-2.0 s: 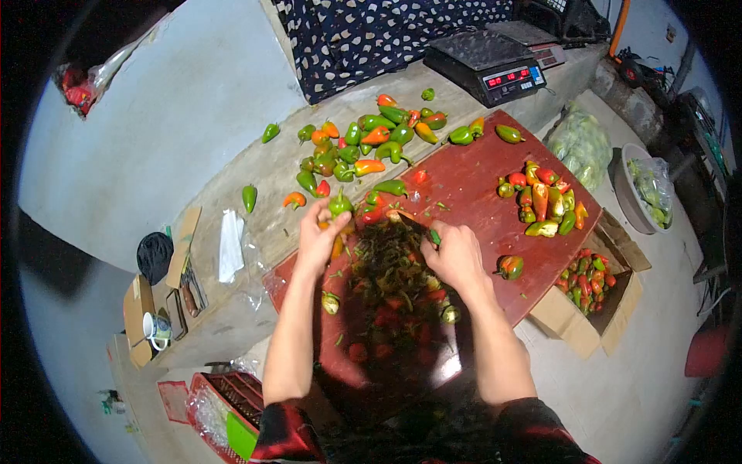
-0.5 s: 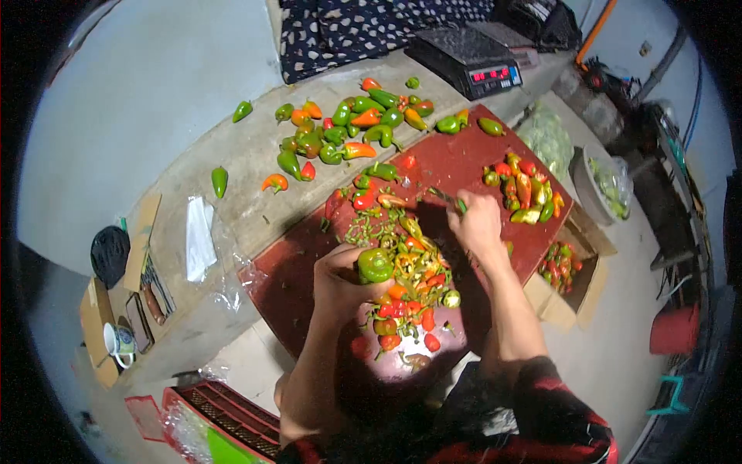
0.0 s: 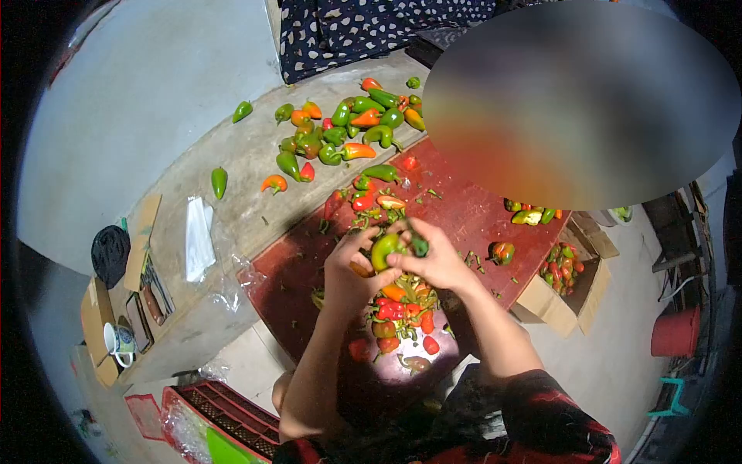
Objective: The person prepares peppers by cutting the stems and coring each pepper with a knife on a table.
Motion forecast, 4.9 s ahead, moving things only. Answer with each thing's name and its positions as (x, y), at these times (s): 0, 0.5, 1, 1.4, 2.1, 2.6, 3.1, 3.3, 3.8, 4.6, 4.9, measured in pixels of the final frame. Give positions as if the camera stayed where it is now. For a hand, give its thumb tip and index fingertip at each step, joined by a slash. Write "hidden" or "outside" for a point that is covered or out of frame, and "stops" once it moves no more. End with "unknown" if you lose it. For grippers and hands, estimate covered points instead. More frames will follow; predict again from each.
green-handled knife: (416, 241) (434, 226) (385, 238) (517, 211) (491, 165) (411, 171) (423, 233) (413, 248) (387, 265) (446, 210) (451, 213)
large yellow-green pepper: (387, 251) (390, 229) (390, 260) (495, 202) hidden hidden hidden hidden hidden hidden hidden
long green pepper: (381, 173) (381, 173) (381, 173) (381, 173) (381, 173) (391, 174) (375, 251) (370, 254) (373, 255) (356, 251) (303, 243)
left hand: (388, 266)/(377, 234) (370, 252)/(364, 233) (372, 246)/(377, 233) (385, 264)/(383, 239) (357, 243)/(363, 234) (355, 242)/(357, 233) (360, 234)/(383, 244) (353, 233)/(375, 255) (357, 237)/(373, 266) (338, 232)/(364, 243) (284, 216)/(297, 217)
right hand: (388, 259)/(391, 232) (407, 237)/(404, 215) (381, 275)/(384, 219) (487, 230)/(496, 181) (473, 172)/(482, 160) (399, 189)/(405, 167) (396, 263)/(402, 247) (408, 254)/(420, 251) (400, 257)/(404, 257) (448, 216)/(453, 214) (447, 223)/(454, 218)

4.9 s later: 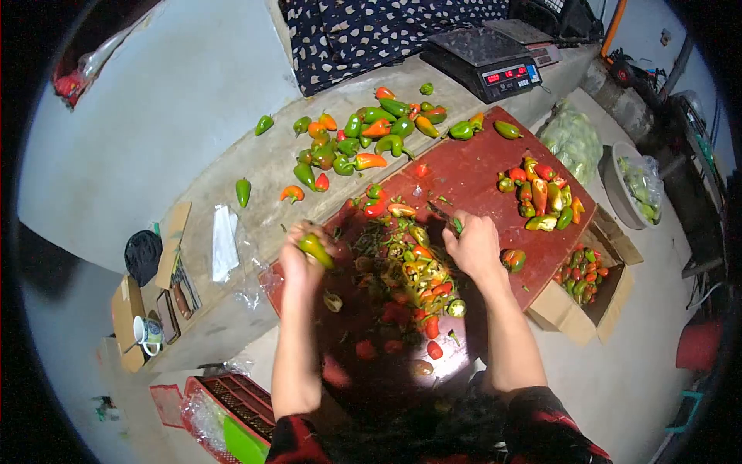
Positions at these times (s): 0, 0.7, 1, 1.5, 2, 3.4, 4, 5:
green-handled knife: (452, 222) (430, 233) (404, 253) (406, 260) (455, 219) (620, 239) (482, 232) (401, 271)
long green pepper: (314, 249) (340, 271) (354, 282) (380, 303) (375, 308) (595, 241) hidden hidden
curved orange pepper: (292, 193) (307, 209) (331, 224) (387, 257) (385, 266) (608, 229) hidden hidden
slender dark red pepper: (347, 212) (347, 212) (347, 212) (347, 212) (347, 212) (347, 212) (347, 212) (374, 260)
left hand: (296, 225)/(307, 225) (313, 215)/(304, 207) (354, 248)/(364, 239) (392, 272)/(393, 254) (382, 275)/(389, 257) (387, 274)/(385, 247) (363, 249)/(354, 239) (356, 244)/(371, 263)
right hand: (447, 231)/(456, 226) (429, 242)/(434, 235) (406, 260)/(416, 253) (405, 257)/(414, 256) (455, 222)/(460, 219) (596, 246)/(613, 215) (465, 238)/(478, 228) (402, 272)/(411, 268)

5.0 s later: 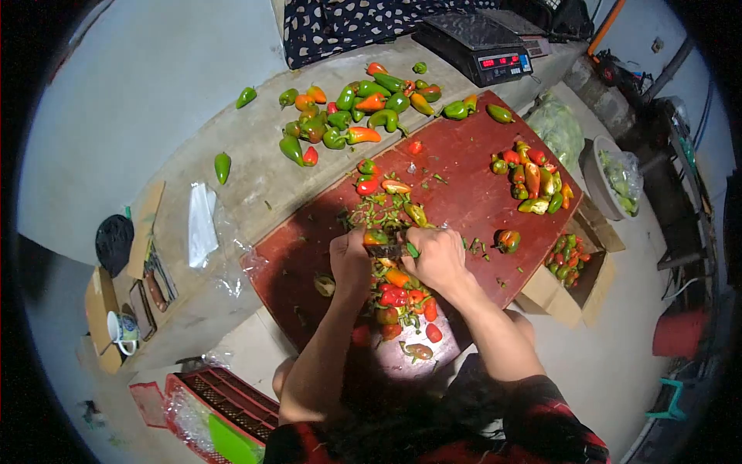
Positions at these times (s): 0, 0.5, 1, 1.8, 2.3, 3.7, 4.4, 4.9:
green-handled knife: (403, 249) (405, 256) (443, 208) (440, 204) (418, 228) (462, 198) (473, 189) (476, 186)
slender dark red pepper: (374, 238) (389, 248) (362, 243) (362, 252) (362, 258) (385, 287) hidden hidden
short red pepper: (368, 187) (368, 187) (368, 187) (358, 182) (358, 227) (393, 250) (348, 206) hidden
left hand: (357, 221)/(373, 241) (373, 233)/(381, 258) (361, 239)/(369, 231) (362, 192)/(359, 180) (360, 233)/(359, 208) (396, 264)/(387, 239) (344, 183)/(345, 177) (384, 166)/(355, 173)
right hand: (405, 251)/(415, 246) (406, 255)/(417, 253) (438, 216)/(448, 212) (439, 212)/(445, 209) (410, 238)/(421, 232) (456, 200)/(463, 201) (464, 195)/(472, 191) (468, 189)/(472, 191)

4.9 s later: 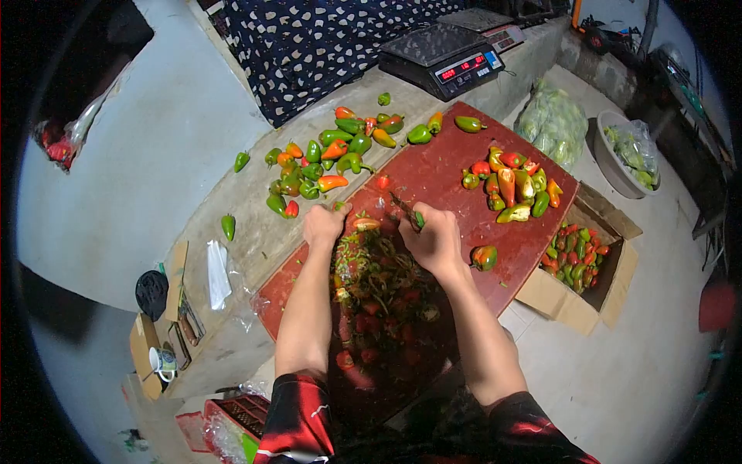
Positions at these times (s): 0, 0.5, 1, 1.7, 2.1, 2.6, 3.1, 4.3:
green-handled knife: (414, 216) (371, 255) (379, 260) (363, 282) (390, 243) (378, 261) (346, 290) (508, 214)
short red pepper: hidden hidden hidden hidden hidden (303, 270) (300, 270) (332, 254)
small green and red pepper: (340, 208) (339, 276) (346, 280) (347, 280) (340, 285) (319, 291) (324, 288) (351, 278)
left hand: (349, 208)/(329, 218) (356, 276)/(348, 261) (341, 289)/(329, 275) (341, 292)/(333, 280) (336, 294)/(325, 279) (310, 275)/(318, 274) (295, 270)/(314, 267) (326, 252)/(346, 254)
right hand: (405, 221)/(412, 221) (351, 271)/(355, 253) (365, 265)/(381, 268) (363, 283)/(370, 279) (384, 250)/(392, 246) (362, 269)/(379, 274) (325, 312)/(336, 305) (506, 197)/(483, 199)

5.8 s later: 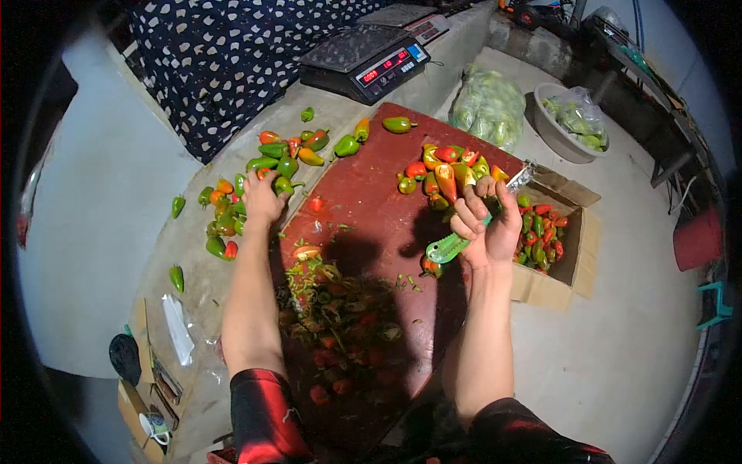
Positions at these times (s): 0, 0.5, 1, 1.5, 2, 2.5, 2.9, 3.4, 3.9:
green-handled knife: (480, 220) (460, 218) (332, 281) (321, 326) (314, 326) (319, 320) (325, 304) (316, 329) (311, 325)
orange-red pointed pepper: (264, 175) (238, 198) (262, 319) (287, 340) stops
left hand: (284, 196)/(276, 172) (242, 201)/(236, 186) (233, 317)/(246, 302) (265, 320)/(276, 329) (271, 326)/(279, 336) (260, 331)/(274, 339) (254, 329)/(264, 334) (265, 326)/(275, 332) (264, 329)/(277, 335)
right hand: (504, 182)/(489, 192) (470, 185)/(461, 200) (313, 285)/(337, 288) (317, 326)/(312, 319) (314, 331)/(313, 326) (315, 319)/(317, 316) (320, 310)/(317, 302) (315, 329)/(311, 321) (311, 330)/(311, 323)

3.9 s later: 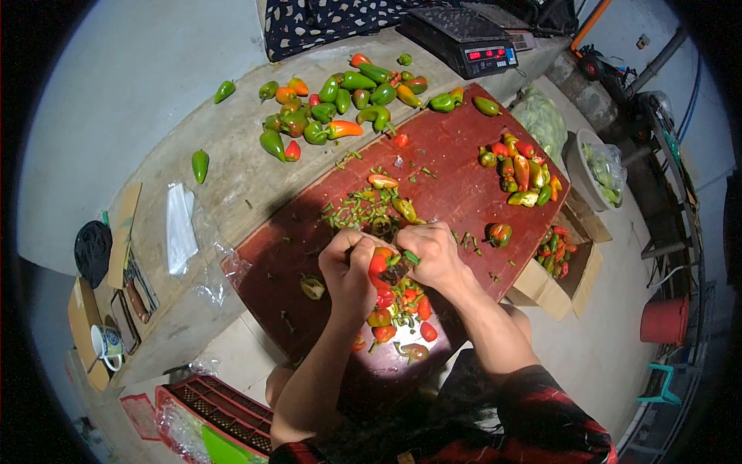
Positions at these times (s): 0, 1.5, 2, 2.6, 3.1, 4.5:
green-handled knife: (405, 253) (437, 202) (432, 206) (401, 229) (400, 247) (451, 189)
orange-red pointed pepper: (379, 264) (343, 239) (346, 251) (351, 266) (375, 285) (379, 279)
long orange pepper with green top: (343, 129) (343, 129) (349, 129) (332, 225) (368, 241) (352, 257)
left hand: (363, 241)/(374, 253) (330, 211)/(340, 202) (346, 134)/(352, 119) (345, 227)/(344, 209) (360, 247)/(372, 229) (337, 235)/(364, 243)
right hand: (399, 258)/(408, 249) (428, 210)/(435, 203) (428, 209)/(430, 198) (401, 236)/(409, 228) (396, 247)/(403, 238) (441, 195)/(451, 190)

